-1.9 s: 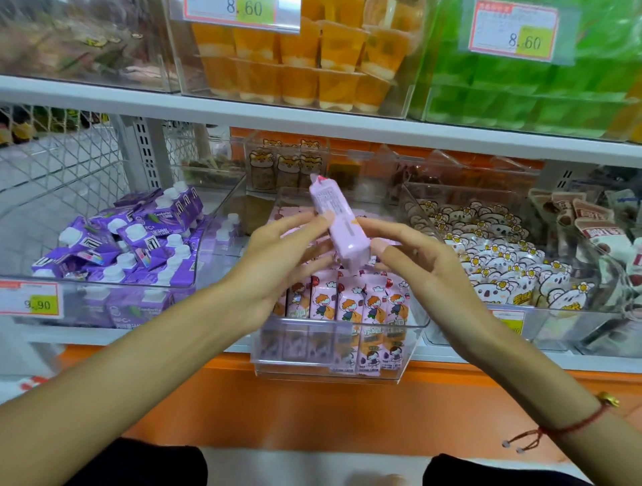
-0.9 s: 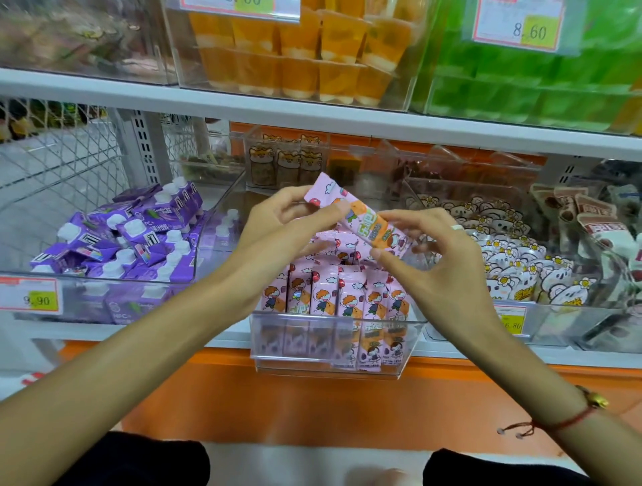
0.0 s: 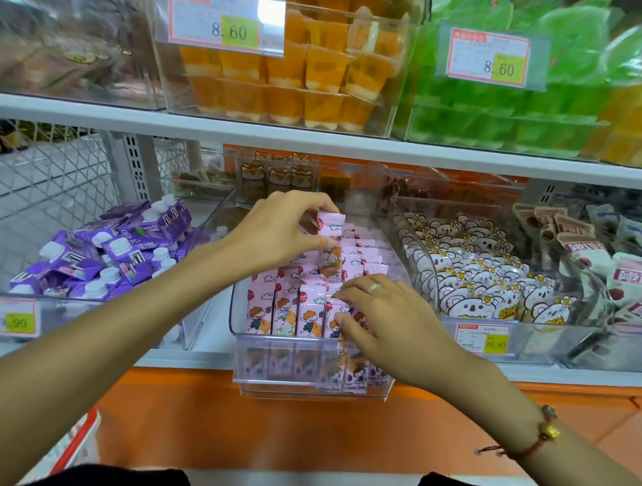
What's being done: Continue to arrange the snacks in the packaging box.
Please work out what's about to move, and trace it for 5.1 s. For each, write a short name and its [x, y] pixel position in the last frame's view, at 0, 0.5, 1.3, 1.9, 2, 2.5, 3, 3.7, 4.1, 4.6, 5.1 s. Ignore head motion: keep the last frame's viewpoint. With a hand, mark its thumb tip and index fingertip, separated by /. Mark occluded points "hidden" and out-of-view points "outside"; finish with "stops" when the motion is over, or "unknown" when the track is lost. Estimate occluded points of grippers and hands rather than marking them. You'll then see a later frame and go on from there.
pink cartoon snack packet: hidden hidden [331, 254] [330, 258] [340, 260] [360, 253] [358, 262] [349, 253] [347, 255] [335, 257] [334, 239]
left hand: [339, 244]/[341, 219] [336, 248]/[335, 238] [333, 215]/[332, 217] [319, 227]/[317, 216] [325, 239]/[320, 215] [369, 290]/[351, 248] [342, 275]/[352, 240] [346, 276]/[348, 241] [343, 274]/[340, 242] [328, 239]/[330, 246] [330, 247]/[340, 233]
right hand: [334, 308]/[330, 290] [340, 313]/[331, 285] [346, 307]/[335, 285] [331, 273]/[328, 256] [338, 267]/[336, 259] [349, 260]/[353, 262] [360, 251]/[357, 254] [350, 265]/[362, 245] [351, 270]/[365, 252] [352, 255]/[336, 243] [342, 283]/[338, 233]

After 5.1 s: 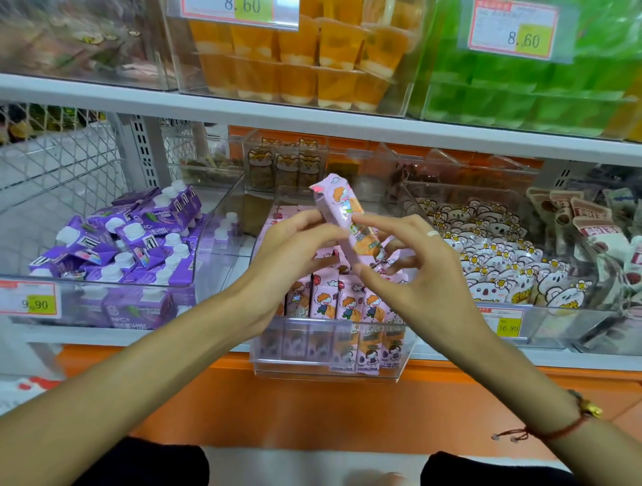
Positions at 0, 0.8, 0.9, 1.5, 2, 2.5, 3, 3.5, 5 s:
pink cartoon snack packet: [348, 221] [346, 238] [350, 236] [347, 263] hidden hidden hidden hidden hidden
pink cartoon snack packet: [347, 321] [347, 321] [347, 321] [347, 321] [349, 310] [346, 236] [364, 244] [376, 235] [343, 210]
left hand: [344, 229]/[354, 215] [353, 236]/[352, 210] [360, 236]/[359, 212] [350, 256]/[348, 260] [362, 284]/[353, 267] [337, 211]/[334, 196] [350, 265]/[354, 222] [358, 257]/[365, 236] [347, 236]/[351, 211]
right hand: [356, 266]/[353, 215] [344, 295]/[339, 267] [346, 296]/[340, 264] [348, 296]/[345, 264] [370, 287]/[362, 277] [357, 248]/[347, 229] [359, 247]/[365, 237] [374, 239]/[357, 228] [365, 252]/[369, 214]

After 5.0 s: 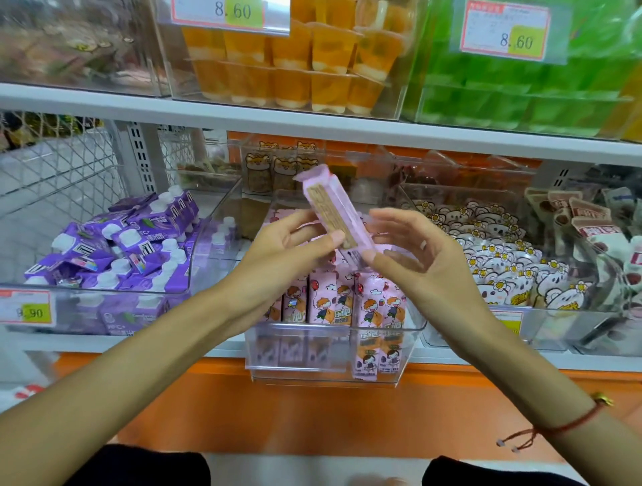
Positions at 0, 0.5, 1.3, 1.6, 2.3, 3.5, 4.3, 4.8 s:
pink cartoon snack packet: [337, 214] [346, 235] [339, 253] [346, 307] [345, 316] stops
pink cartoon snack packet: hidden hidden hidden hidden hidden [353, 192] [349, 248] [354, 235]
left hand: [343, 241]/[346, 215] [340, 216]/[315, 184] [347, 241]/[343, 208] [364, 292]/[369, 265] [360, 311]/[355, 269] [357, 165]/[358, 173] [333, 237]/[331, 220] [353, 254]/[348, 225]
right hand: [360, 256]/[364, 218] [373, 243]/[377, 221] [363, 275]/[360, 238] [358, 295]/[353, 279] [369, 294]/[358, 280] [405, 258]/[403, 244] [350, 250]/[348, 241] [362, 236]/[347, 219]

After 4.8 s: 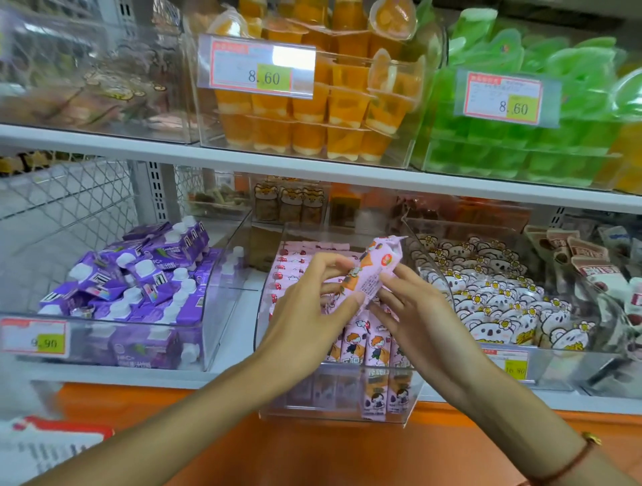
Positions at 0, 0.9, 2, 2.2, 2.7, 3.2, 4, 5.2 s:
pink cartoon snack packet: [366, 275] [366, 282] [390, 272] [346, 244] [355, 228] [363, 236] hidden hidden
left hand: [365, 293]/[361, 265] [366, 287]/[372, 270] [366, 292]/[372, 258] [329, 256]/[329, 233] [362, 233]/[351, 215] [367, 235]/[366, 216] [364, 252]/[359, 248] [328, 270]/[336, 254]
right hand: [373, 276]/[359, 259] [371, 278]/[371, 257] [410, 264]/[401, 260] [395, 286]/[405, 259] [366, 340]/[358, 313] [370, 343]/[361, 321] [429, 315]/[412, 291] [361, 272]/[366, 259]

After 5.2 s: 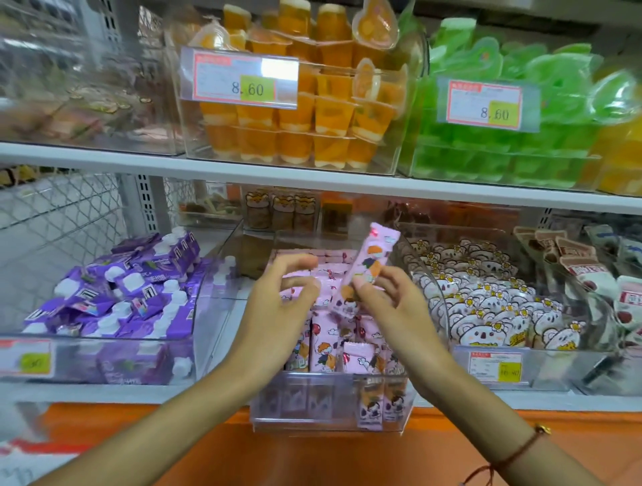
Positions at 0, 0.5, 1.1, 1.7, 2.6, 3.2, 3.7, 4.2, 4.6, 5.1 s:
pink cartoon snack packet: [366, 269] [391, 270] [369, 278] [356, 297] [341, 278] [332, 246] [342, 248] [355, 244] hidden hidden
left hand: [319, 278]/[325, 262] [350, 312]/[348, 300] [364, 302]/[367, 269] [362, 289]/[365, 290] [344, 277]/[314, 233] [323, 263]/[319, 233] [348, 254]/[343, 233] [362, 250]/[355, 230] [358, 257]/[353, 254] [354, 236]/[351, 238]
right hand: [352, 279]/[356, 266] [383, 267]/[388, 253] [378, 273]/[381, 249] [366, 276]/[364, 260] [361, 290]/[369, 262] [392, 292]/[391, 272] [366, 348]/[361, 335] [364, 351]/[357, 334] [365, 347]/[354, 324] [364, 343]/[351, 318]

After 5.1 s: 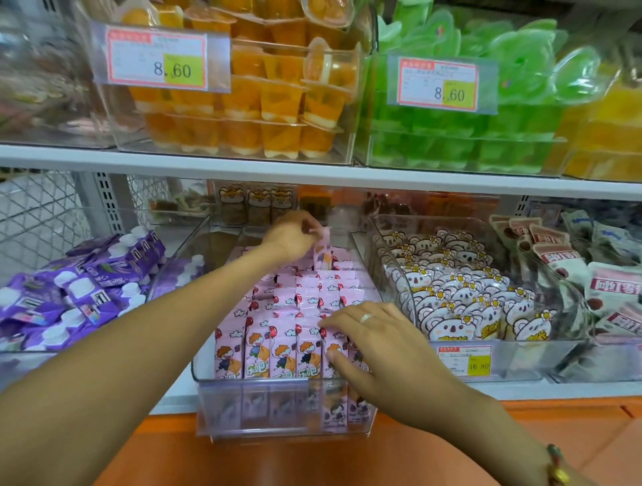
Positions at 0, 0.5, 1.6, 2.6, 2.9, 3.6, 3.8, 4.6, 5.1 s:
pink cartoon snack packet: [322, 251] [285, 269] [314, 287] [305, 289] [309, 284] [323, 289] [366, 270] [393, 242] [334, 242]
left hand: [322, 230]/[320, 233] [261, 231]/[263, 227] [323, 311]/[313, 270] [305, 306]/[311, 269] [311, 297]/[312, 263] [322, 306]/[318, 279] [333, 291]/[329, 262] [331, 275]/[322, 272] [325, 279]/[325, 275]
right hand: [322, 345]/[311, 318] [326, 298]/[317, 278] [317, 281]/[324, 268] [310, 305]/[310, 275] [311, 299]/[314, 262] [331, 284]/[328, 254] [373, 259]/[368, 252] [401, 235]/[406, 227] [329, 242]/[338, 226]

